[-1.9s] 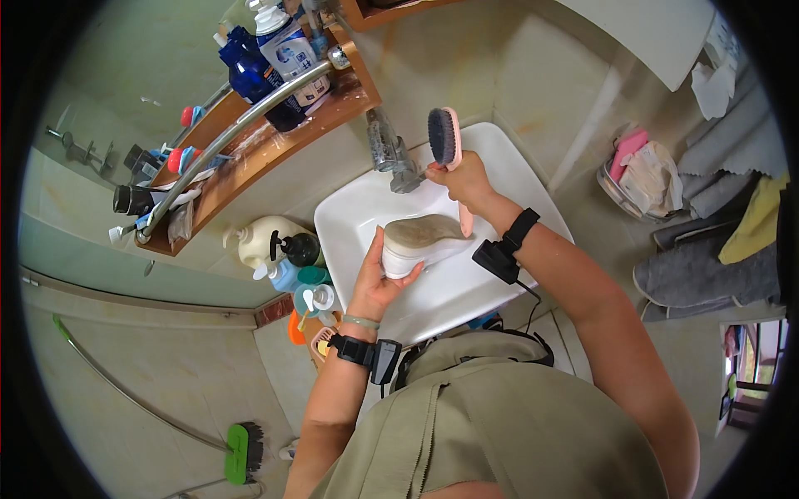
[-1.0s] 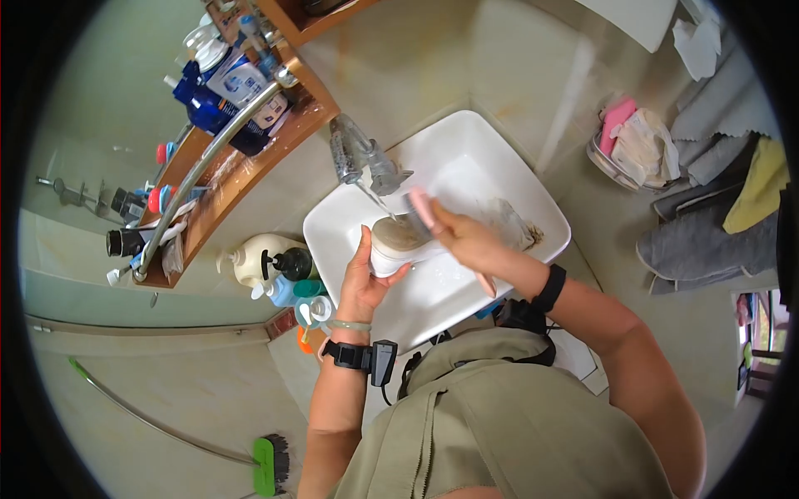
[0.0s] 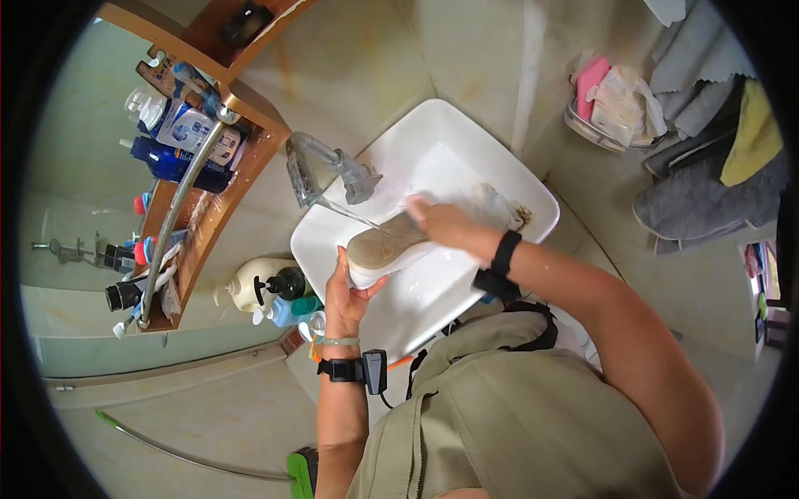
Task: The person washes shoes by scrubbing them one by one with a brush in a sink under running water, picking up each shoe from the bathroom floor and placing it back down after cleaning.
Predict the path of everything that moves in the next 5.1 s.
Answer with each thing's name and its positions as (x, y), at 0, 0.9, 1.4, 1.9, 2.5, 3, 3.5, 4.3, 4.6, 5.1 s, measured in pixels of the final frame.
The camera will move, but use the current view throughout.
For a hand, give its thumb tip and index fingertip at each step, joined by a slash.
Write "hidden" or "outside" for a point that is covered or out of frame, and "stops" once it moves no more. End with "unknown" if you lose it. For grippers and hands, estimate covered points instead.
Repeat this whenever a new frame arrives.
white sneaker: (391, 245) (400, 234) (388, 249) (389, 253) (391, 255) (387, 264) (383, 264) (356, 295) (336, 297) (352, 317)
pink scrub brush: (427, 217) (389, 243) (428, 232) (404, 232) (411, 225) (407, 242) (425, 220) (402, 162) (419, 180) (448, 211)
left hand: (339, 245)/(363, 242) (344, 253)/(360, 248) (341, 259)/(351, 252) (353, 266)/(362, 259) (359, 270)/(366, 260) (335, 268)/(352, 264) (332, 276)/(345, 269) (316, 328)/(326, 303) (326, 340)/(307, 307) (398, 381)/(336, 348)
right hand: (411, 215)/(414, 210) (387, 239)/(382, 215) (417, 239)/(403, 212) (414, 237)/(396, 211) (415, 238)/(398, 213) (422, 256)/(387, 228) (439, 224)/(426, 213) (390, 170)/(402, 137) (440, 207)/(432, 168) (465, 220)/(445, 199)

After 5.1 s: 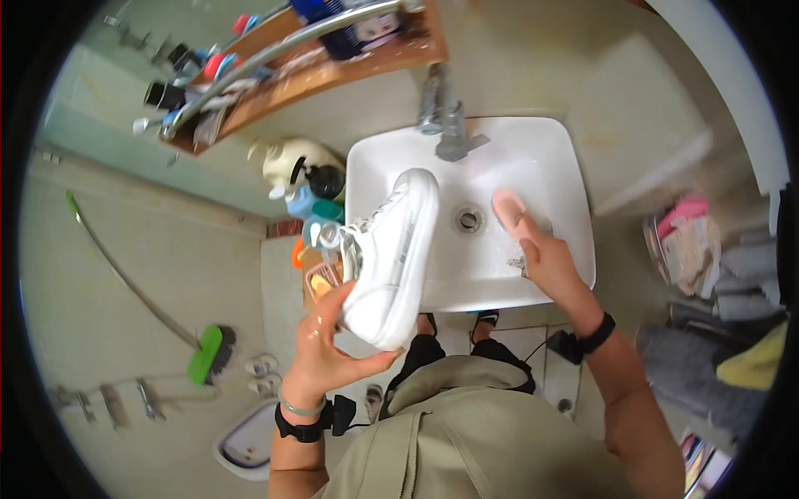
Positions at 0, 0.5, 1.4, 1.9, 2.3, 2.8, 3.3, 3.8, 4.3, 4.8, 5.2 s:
white sneaker: (391, 258) (342, 322) (285, 431) (283, 424) (288, 425) (294, 422) (310, 426) (322, 447) (323, 427) (329, 428) (337, 426)
pink scrub brush: (514, 222) (498, 250) (265, 383) (258, 381) (269, 385) (284, 379) (308, 356) (327, 337) (287, 349) (301, 336) (308, 327)
left hand: (390, 341)/(357, 276) (329, 399)/(345, 394) (300, 468)/(298, 462) (329, 483)/(323, 479) (296, 448)/(297, 440) (287, 444)/(292, 443) (292, 440)/(298, 439) (306, 450)/(310, 452) (320, 430)/(322, 435) (329, 422)/(326, 426) (335, 423)/(333, 428)
right hand: (522, 240)/(520, 211) (500, 271)/(507, 240) (264, 389)/(271, 387) (257, 394)/(261, 388) (267, 396)/(272, 392) (280, 393)/(286, 386) (309, 371)/(311, 364) (326, 350)/(328, 345) (291, 358)/(296, 353) (302, 343)/(308, 337) (310, 334)/(315, 328)

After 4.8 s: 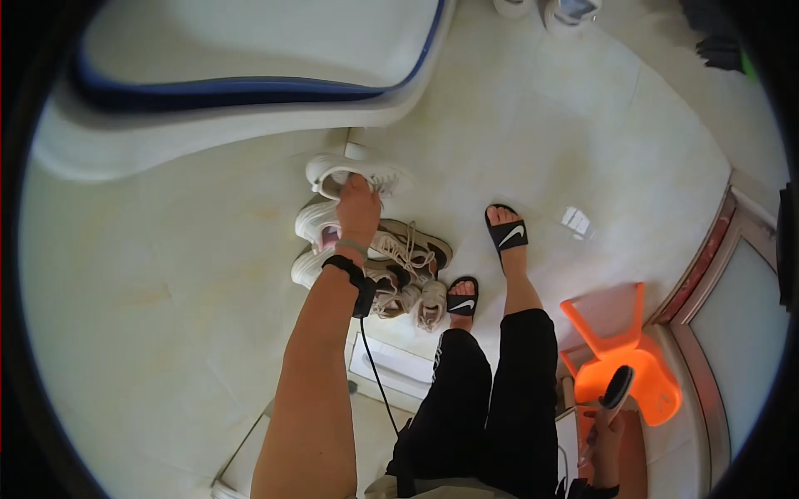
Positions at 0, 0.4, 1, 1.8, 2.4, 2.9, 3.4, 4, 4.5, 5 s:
white sneaker: (233, 495) (233, 495) (233, 495) (233, 495) (229, 492) outside hidden outside outside outside
pink scrub brush: (612, 399) (612, 391) (609, 386) (635, 427) outside outside outside outside outside outside
left hand: (377, 190)/(364, 181) (369, 170)/(356, 163) (371, 198)/(348, 186) (294, 443)/(291, 434) (219, 483)/(221, 490) outside unknown
right hand: (601, 409)/(601, 399) (601, 397)/(602, 390) (598, 394)/(599, 385) (616, 447)/(628, 427) outside outside outside outside outside outside

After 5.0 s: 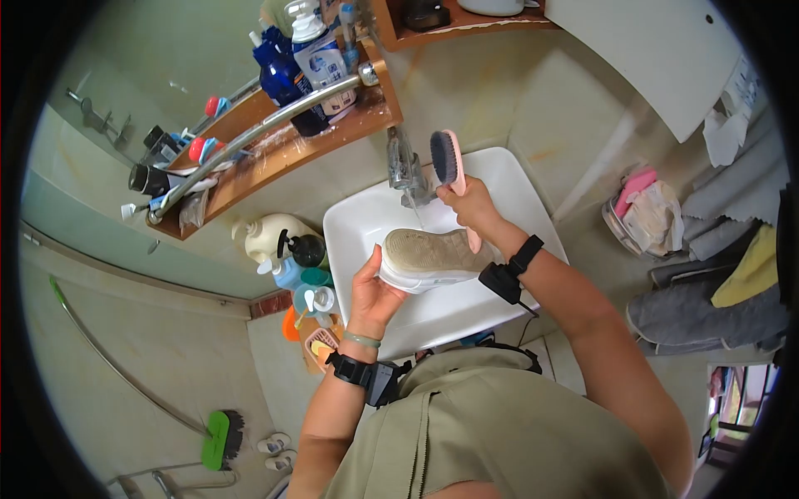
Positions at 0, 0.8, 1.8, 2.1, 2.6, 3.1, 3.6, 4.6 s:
white sneaker: (434, 258) (438, 240) (433, 243) (433, 240) (432, 242) (430, 247) (420, 245) (438, 256)
pink scrub brush: (453, 173) (486, 228) (476, 235) (451, 233) (451, 237) (462, 237) (464, 250) (474, 235)
left hand: (374, 243)/(401, 236) (388, 216)/(407, 212) (388, 222)/(405, 218) (392, 221)/(409, 218) (388, 223)/(405, 219) (387, 227)/(404, 223) (375, 233)/(391, 228) (407, 242)/(414, 235)
right hand: (439, 188)/(443, 189) (491, 236)/(492, 220) (471, 249)/(465, 211) (460, 254)/(449, 217) (462, 261)/(449, 235) (470, 255)/(458, 212) (466, 267)/(459, 232) (482, 259)/(472, 216)

